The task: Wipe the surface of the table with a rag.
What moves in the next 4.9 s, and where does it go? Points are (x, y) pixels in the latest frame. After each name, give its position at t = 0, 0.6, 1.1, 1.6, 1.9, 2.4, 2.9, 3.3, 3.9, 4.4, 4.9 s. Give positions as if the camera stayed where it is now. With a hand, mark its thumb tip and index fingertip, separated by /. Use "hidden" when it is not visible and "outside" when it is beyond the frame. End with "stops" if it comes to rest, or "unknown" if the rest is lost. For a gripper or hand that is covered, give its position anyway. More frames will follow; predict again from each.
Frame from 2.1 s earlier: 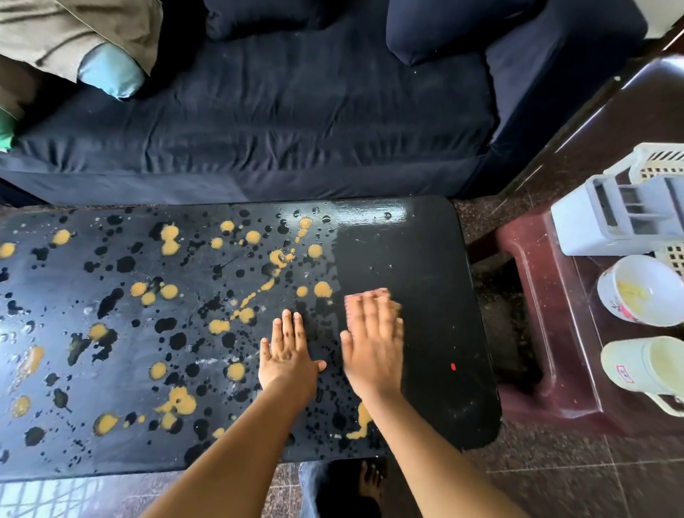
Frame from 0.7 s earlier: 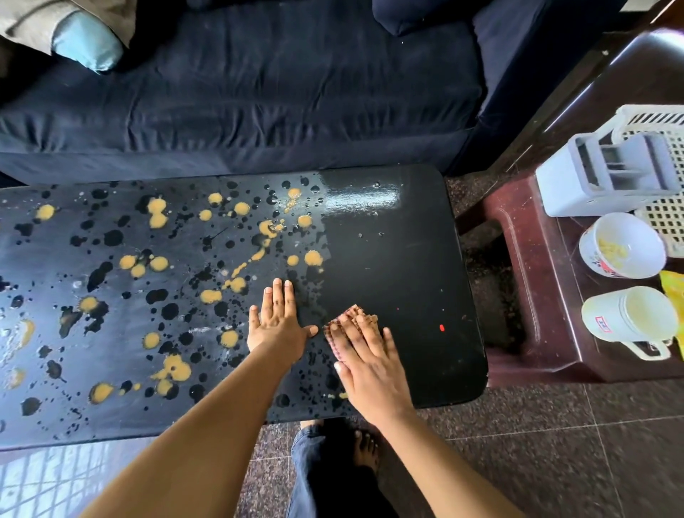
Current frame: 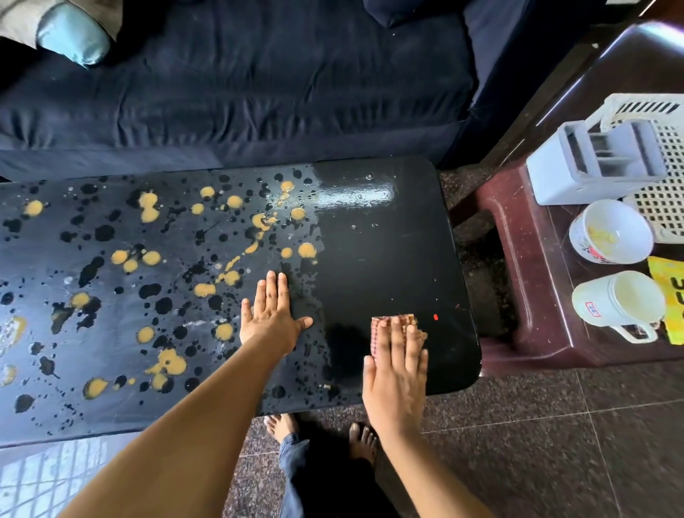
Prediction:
red checkered rag: (395, 332) (351, 351) (436, 349) (419, 384) (336, 392) (471, 351) (446, 356) (329, 371) (326, 387) (304, 399) (326, 175)
left hand: (308, 313)/(278, 272) (308, 312)/(277, 272) (309, 314)/(277, 273) (310, 314)/(279, 273) (309, 314)/(277, 274) (311, 313)/(279, 274) (314, 313)/(282, 273) (312, 315)/(281, 274) (311, 314)/(279, 273) (311, 313)/(283, 275) (232, 235)/(221, 204)
right hand: (371, 358)/(387, 321) (326, 388)/(335, 345) (419, 378)/(427, 341) (389, 413)/(413, 374) (326, 416)/(333, 368) (477, 365)/(477, 329) (444, 379)/(448, 345) (322, 411)/(320, 369) (340, 414)/(325, 368) (286, 424)/(276, 392) (325, 194)/(329, 163)

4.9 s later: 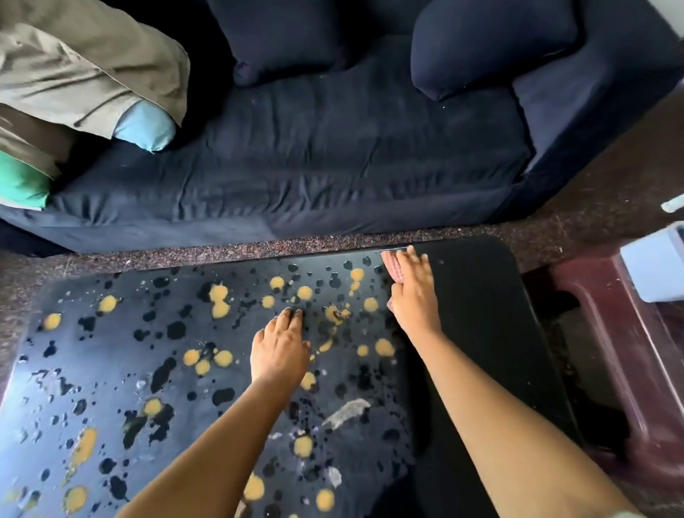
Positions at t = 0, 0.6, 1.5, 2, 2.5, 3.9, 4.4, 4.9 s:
red checkered rag: (400, 266) (365, 257) (350, 263) (335, 260) (366, 276) (377, 307) (337, 320) (341, 339)
left hand: (308, 334)/(295, 300) (308, 329)/(295, 293) (312, 332)/(300, 296) (309, 333)/(300, 297) (309, 335)/(300, 297) (308, 335)/(300, 297) (308, 336)/(300, 298) (317, 379)/(299, 300)
right hand: (400, 286)/(402, 254) (347, 267)/(361, 240) (334, 275)/(346, 245) (322, 272)/(326, 243) (359, 291)/(364, 264) (354, 322)/(370, 298) (326, 342)/(328, 311) (337, 365)/(335, 333)

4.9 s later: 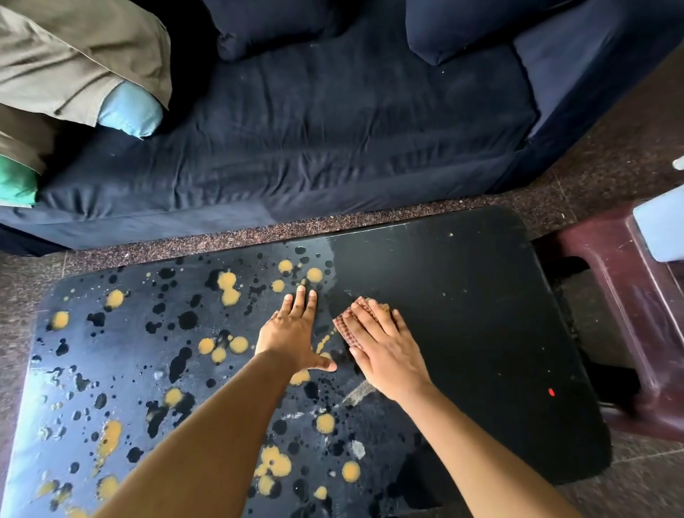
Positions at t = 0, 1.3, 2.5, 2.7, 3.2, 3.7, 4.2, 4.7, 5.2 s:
red checkered rag: (357, 321) (389, 344) (375, 395) (418, 391) (380, 402) (366, 419) (392, 436) (415, 442) (404, 452)
left hand: (337, 362)/(312, 285) (339, 365)/(308, 285) (329, 451)/(321, 409) (351, 447)/(329, 396) (348, 449)/(328, 394) (347, 447)/(329, 394) (347, 448)/(328, 394) (342, 448)/(330, 397) (322, 463)/(328, 400)
right hand: (356, 347)/(351, 316) (384, 372)/(387, 334) (374, 430)/(370, 387) (393, 417)/(408, 380) (368, 438)/(370, 393) (360, 453)/(356, 410) (390, 471)/(387, 426) (404, 477)/(408, 432) (391, 489)/(399, 441)

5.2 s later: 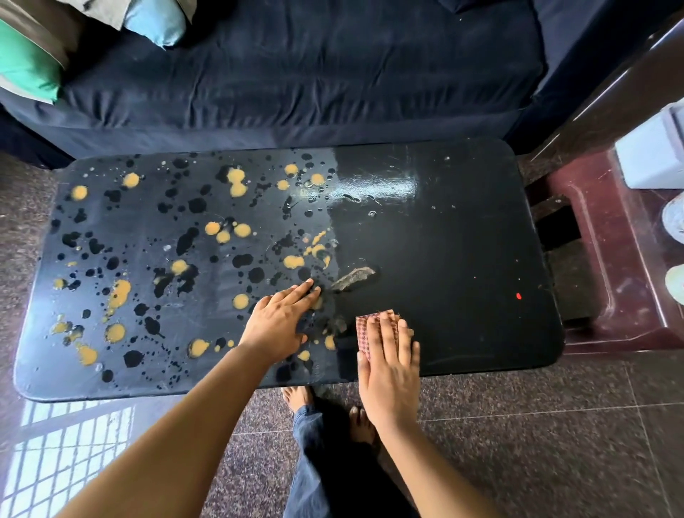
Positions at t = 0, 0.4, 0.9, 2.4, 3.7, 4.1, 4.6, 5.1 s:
red checkered rag: (379, 330) (375, 334) (358, 340) (341, 160) (308, 150) (316, 153) (285, 157) (284, 171)
left hand: (306, 331)/(317, 279) (307, 330)/(318, 278) (306, 328)/(304, 274) (274, 209)/(261, 148) (270, 213)/(248, 140) stops
right hand: (364, 356)/(376, 323) (358, 362)/(369, 328) (343, 367)/(353, 335) (322, 173)/(336, 156) (287, 164)/(302, 141) (293, 166)/(310, 146) (272, 172)/(281, 149) (273, 193)/(278, 167)

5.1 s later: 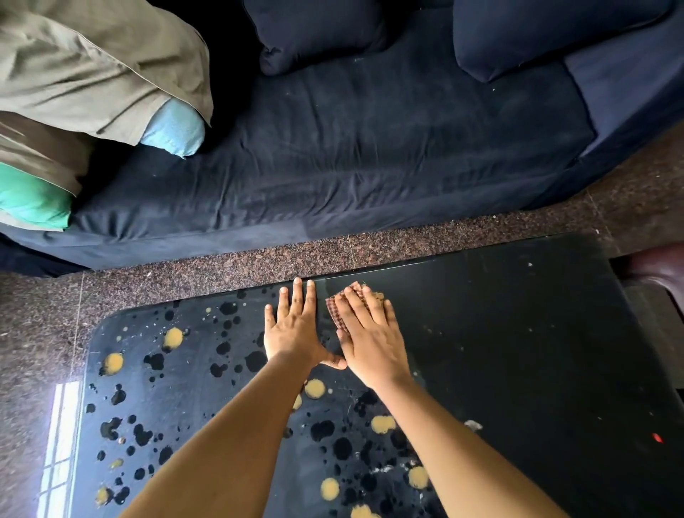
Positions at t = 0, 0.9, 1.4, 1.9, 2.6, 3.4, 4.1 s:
red checkered rag: (352, 304) (354, 346) (374, 351) (402, 369) (356, 413) (385, 424) (433, 416)
left hand: (344, 363)/(304, 276) (334, 362)/(306, 275) (336, 362)/(307, 275) (319, 461)/(308, 407) (314, 463)/(311, 415) stops
right hand: (343, 334)/(342, 299) (349, 379)/(348, 340) (373, 385)/(371, 345) (393, 398)/(394, 359) (351, 449)/(344, 403) (375, 459)/(374, 411) (418, 445)/(430, 403)

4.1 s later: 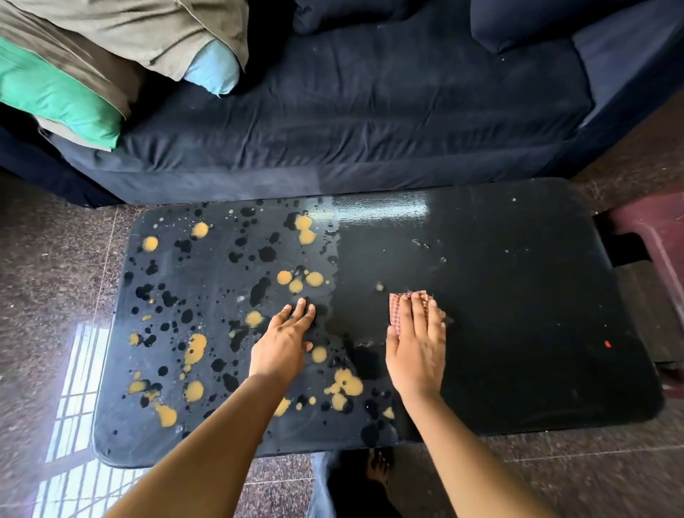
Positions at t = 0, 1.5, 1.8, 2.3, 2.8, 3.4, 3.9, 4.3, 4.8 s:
red checkered rag: (413, 310) (357, 365) (400, 367) (380, 383) (375, 386) (340, 398) (348, 400) (284, 470) (353, 333)
left hand: (308, 334)/(311, 295) (306, 335)/(310, 296) (306, 337)/(309, 299) (305, 338)/(308, 301) (307, 338)/(309, 301) (264, 389)/(272, 357) (268, 385)/(278, 357) (266, 386)/(276, 359) (265, 330)/(271, 310)
right hand: (397, 329)/(411, 302) (352, 396)/(349, 357) (383, 394)/(394, 354) (360, 411)/(372, 369) (358, 416)/(367, 375) (337, 432)/(338, 388) (335, 436)/(343, 391) (287, 506)/(271, 466) (343, 319)/(342, 292)

